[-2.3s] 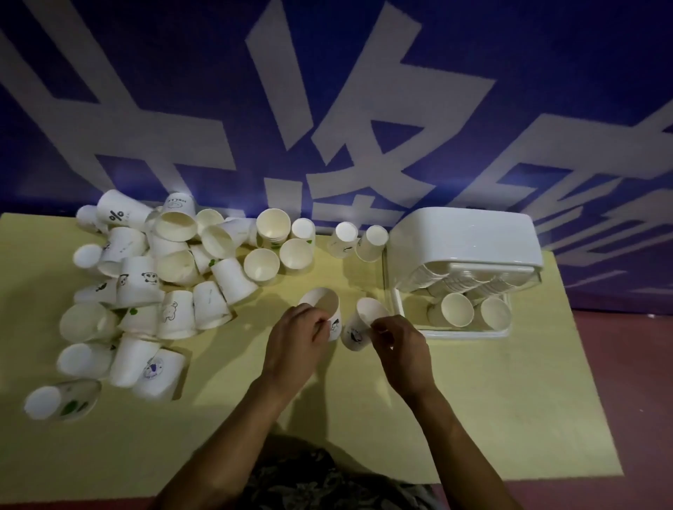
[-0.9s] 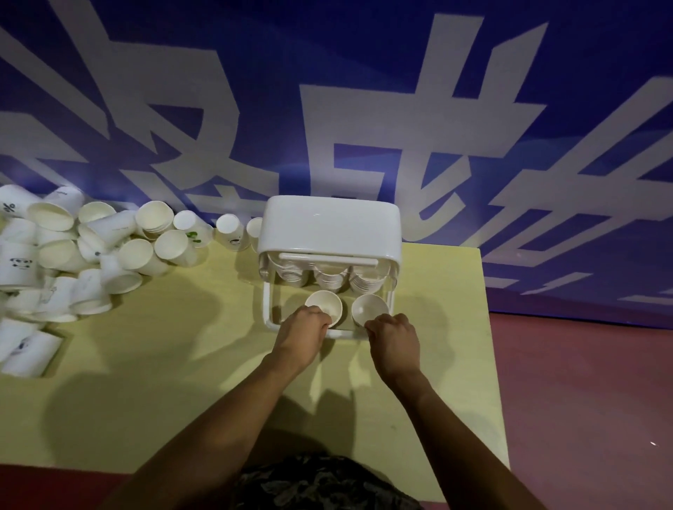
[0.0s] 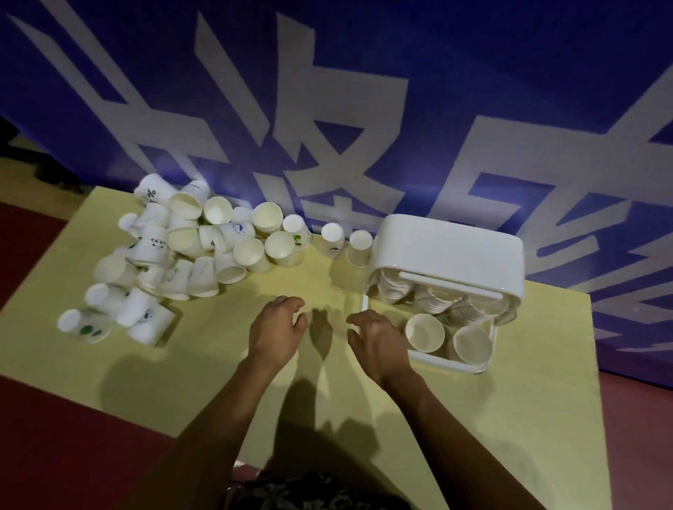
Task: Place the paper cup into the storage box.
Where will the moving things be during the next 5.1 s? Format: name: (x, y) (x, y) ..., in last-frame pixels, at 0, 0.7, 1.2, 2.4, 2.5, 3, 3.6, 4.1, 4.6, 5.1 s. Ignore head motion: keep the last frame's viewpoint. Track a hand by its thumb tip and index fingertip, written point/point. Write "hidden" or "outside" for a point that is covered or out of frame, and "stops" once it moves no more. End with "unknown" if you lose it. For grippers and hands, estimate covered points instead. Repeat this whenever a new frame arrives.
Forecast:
white paper cup: (250, 253) (250, 251) (253, 268) (318, 301) (339, 306) (427, 323) (423, 330) stops
white paper cup with dark print: (360, 246) (354, 241) (333, 267) (370, 310) (394, 326) (500, 342) (472, 342) stops
white paper cup with round logo: (332, 239) (332, 239) (332, 239) (332, 239) (332, 239) (332, 239) (332, 239) (332, 239) (326, 236) (319, 244)
left hand: (302, 313)/(302, 301) (256, 264)/(258, 256) (246, 275)/(256, 264) (304, 311)/(306, 312) (328, 317)/(330, 318) (427, 342)/(432, 341) (428, 346)/(434, 341) (331, 309)/(333, 303) (280, 256)/(280, 247) (277, 252)/(284, 245)
right hand: (352, 330)/(348, 320) (334, 255)/(343, 228) (333, 276)/(338, 258) (362, 326)/(359, 327) (385, 340)/(383, 333) (494, 366)/(487, 358) (470, 373)/(465, 369) (366, 322)/(364, 319) (321, 247)/(323, 229) (315, 248)/(322, 228)

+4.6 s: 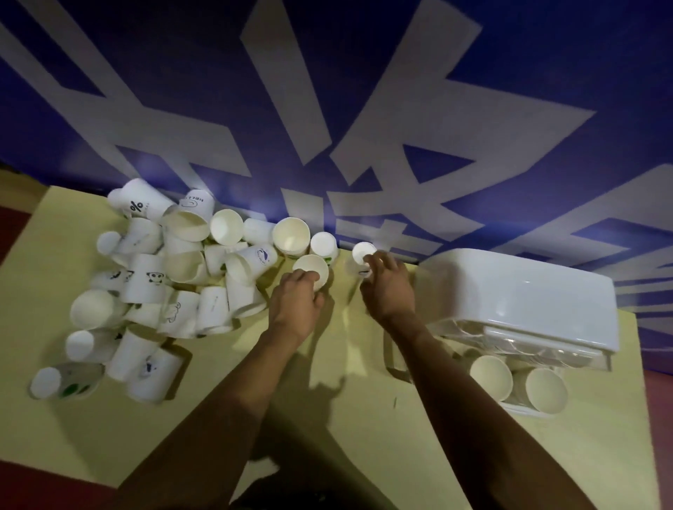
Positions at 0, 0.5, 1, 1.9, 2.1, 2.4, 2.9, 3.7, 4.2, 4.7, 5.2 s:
white paper cup: (310, 271) (313, 276) (313, 303) (501, 376) (499, 378) (489, 375) stops
white paper cup with round logo: (363, 258) (355, 268) (356, 323) (589, 400) (566, 387) (539, 384) (545, 390) stops
white paper cup with blue logo: (213, 310) (213, 310) (213, 310) (213, 310) (213, 310) (213, 310) (213, 310) (213, 310) (215, 312) (227, 314) (339, 349)
white paper cup with small text: (245, 298) (245, 298) (245, 298) (245, 298) (245, 298) (245, 298) (245, 298) (245, 298) (248, 294) (279, 312) (403, 363)
left hand: (319, 292)/(315, 278) (313, 287)/(319, 275) (323, 334)/(328, 331) (518, 412)/(514, 410) (519, 405)/(514, 406) (507, 399)/(503, 403) (397, 401)/(396, 387) (207, 328)/(213, 334) (211, 327)/(213, 334) (210, 329)/(207, 338) (325, 366)/(320, 370)
right hand: (367, 280)/(367, 255) (357, 279)/(366, 254) (347, 358)/(381, 299) (602, 438)/(595, 433) (576, 426)/(570, 428) (549, 420)/(546, 426) (455, 410)/(451, 400) (256, 337)/(250, 340) (237, 312)/(234, 313) (286, 328)/(281, 333) (410, 396)/(400, 404)

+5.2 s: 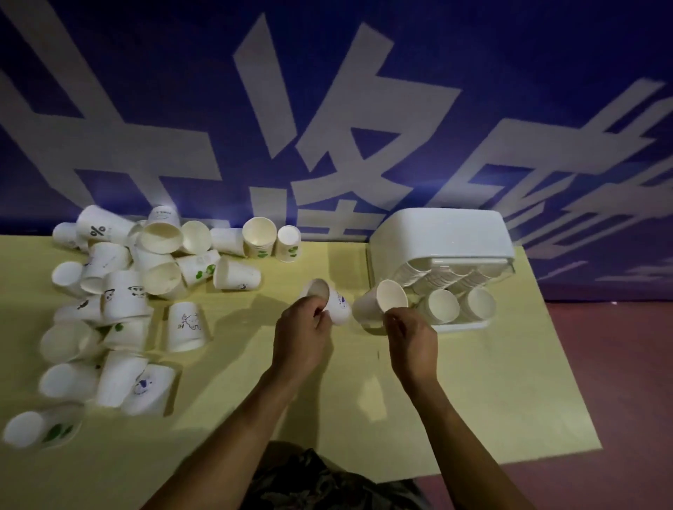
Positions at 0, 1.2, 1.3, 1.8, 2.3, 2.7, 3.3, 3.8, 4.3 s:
white paper cup with blue logo: (329, 302) (444, 301) stops
white paper cup with small text: (381, 302) (483, 300) stops
white paper cup with blue logo: (237, 276) (237, 276) (237, 276) (237, 276) (287, 383) (261, 335) (238, 286) (251, 300) (291, 310)
paper cup with green leaves: (288, 243) (288, 243) (288, 243) (288, 243) (288, 243) (288, 243) (287, 242) (288, 262) (330, 318)
left hand: (323, 314)/(320, 318) (458, 308)/(454, 311) (457, 309)/(454, 310) (383, 335)/(382, 328) (280, 392)/(280, 411) (245, 342)/(245, 350) (223, 287)/(221, 291) (241, 303)/(236, 310) (303, 322)/(300, 332)
right hand: (393, 319)/(387, 328) (488, 319)/(490, 324) (488, 323)/(488, 325) (430, 329)/(424, 328) (338, 367)/(329, 365) (303, 323)/(296, 317) (284, 255)/(284, 233) (290, 269)/(306, 262) (329, 331)/(341, 288)

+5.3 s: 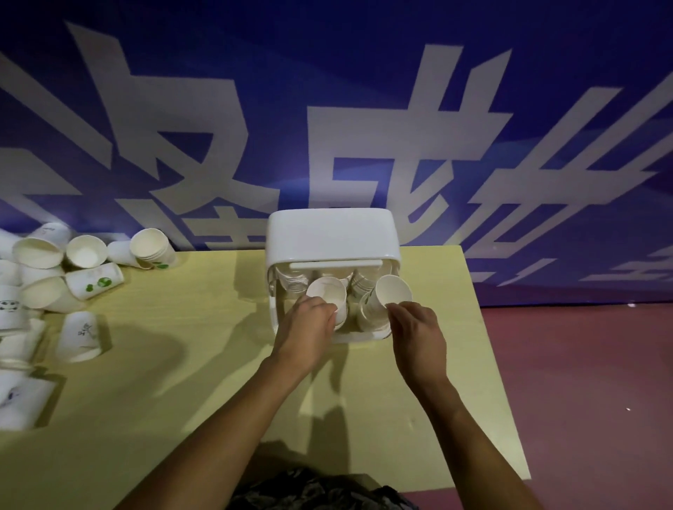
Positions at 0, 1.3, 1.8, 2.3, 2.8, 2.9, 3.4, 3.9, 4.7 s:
paper cup with green leaves: (386, 298) (373, 306) (373, 306) (373, 306) (373, 306) (373, 306) (373, 306) hidden hidden
paper cup with animal outline drawing: (79, 336) (79, 336) (82, 333) (99, 305) (101, 286) (111, 285) (221, 306) (323, 300) (331, 307)
white paper cup with black marking: (150, 245) (150, 245) (150, 245) (152, 242) (165, 270) (176, 277) (281, 310) (388, 300) (377, 302)
left hand: (331, 307)/(334, 313) (116, 359)/(119, 365) (70, 344)/(69, 352) (66, 312)/(76, 321) (71, 296)/(60, 311) (80, 295)/(71, 309) (203, 317)/(203, 319) (321, 314)/(325, 314) (331, 315)/(334, 311)
right hand: (393, 317)/(391, 314) (189, 354)/(192, 356) (127, 300)/(131, 299) (136, 255)/(144, 250) (148, 284)/(152, 286) (159, 293)/(164, 293) (275, 330)/(273, 329) (387, 324)/(384, 320) (372, 329)/(368, 325)

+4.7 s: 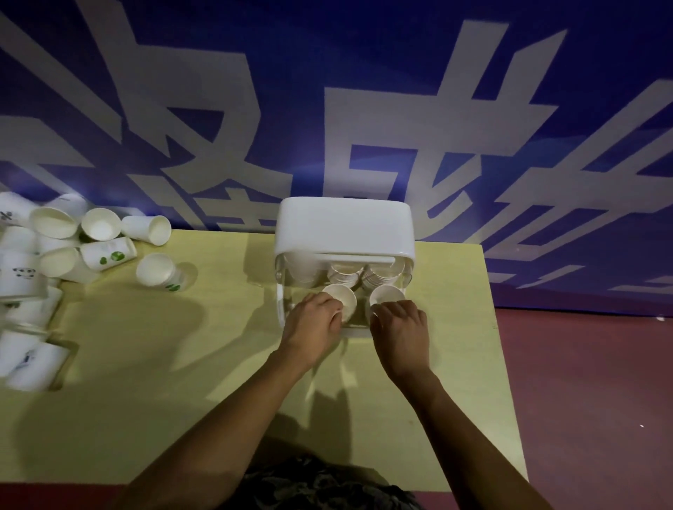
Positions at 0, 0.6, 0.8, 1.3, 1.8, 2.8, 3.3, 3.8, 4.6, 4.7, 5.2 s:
white paper cup: (157, 270) (157, 270) (157, 270) (154, 268) (153, 269) (342, 295) (397, 298) (389, 299) stops
paper cup with green leaves: hidden hidden hidden hidden hidden (181, 296) (181, 296) (181, 296) (181, 296) (181, 296) (168, 304)
paper cup with panda print: (21, 277) (21, 277) (21, 277) (16, 274) (19, 267) (285, 295) (330, 291) (338, 299) stops
white paper cup: (15, 351) (15, 351) (15, 351) (15, 351) (15, 351) (15, 351) (15, 351) (15, 351) (15, 351) (15, 351) (2, 344)
left hand: (338, 310)/(341, 306) (123, 324)/(128, 325) (54, 308)/(60, 303) (3, 282)/(9, 291) outside (269, 302)/(275, 303) (331, 306)/(330, 315) (338, 313)/(342, 313) (113, 323)/(116, 316) (83, 326)/(86, 322) (7, 349)/(18, 326)
right hand: (379, 327)/(375, 324) (193, 317)/(196, 321) (153, 303)/(152, 294) (138, 285)/(144, 287) (137, 290)/(143, 284) (334, 313)/(331, 308) (397, 324)/(392, 333) (389, 333)/(379, 327) (194, 329)/(188, 320) (180, 329)/(175, 317) (151, 330)/(150, 310)

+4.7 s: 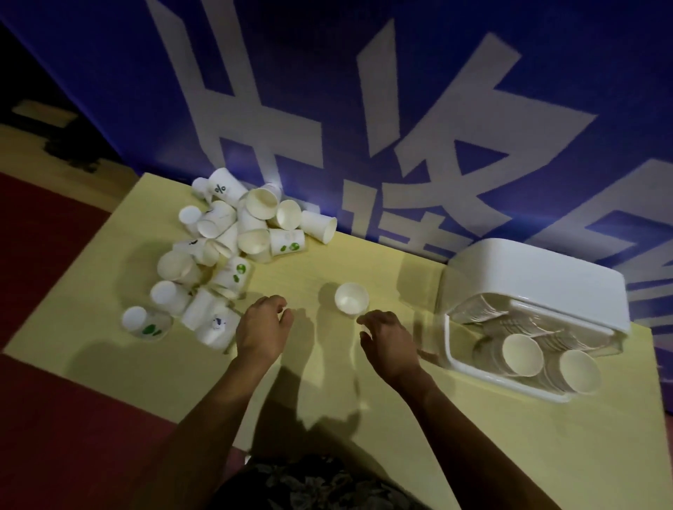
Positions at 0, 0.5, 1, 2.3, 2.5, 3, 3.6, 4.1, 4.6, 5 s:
paper cup with green leaves: (351, 299) (337, 305) (317, 297) (537, 349) (549, 347) (588, 367) (572, 368) stops
white paper cup: (201, 309) (194, 300) (198, 287) (466, 325) (492, 329) (526, 346) (525, 354) (520, 352) stops
white paper cup with blue logo: (219, 328) (219, 328) (219, 328) (219, 328) (219, 328) (219, 328) (219, 328) (219, 328) (198, 317) (203, 317)
left hand: (286, 309)/(284, 305) (206, 307)/(214, 289) (211, 291)/(222, 284) (467, 345)/(472, 342) (495, 350)/(502, 347) (537, 369)/(538, 371) (529, 365)/(531, 353) (341, 331)/(343, 323) (196, 330)/(192, 338) (199, 325)/(196, 331)
right hand: (366, 336)/(361, 323) (325, 326)/(323, 306) (306, 309)/(303, 305) (538, 378)/(536, 367) (557, 376)/(555, 367) (591, 398)/(587, 392) (564, 389)/(563, 380) (404, 359)/(399, 352) (278, 329)/(275, 332) (257, 300)/(255, 306)

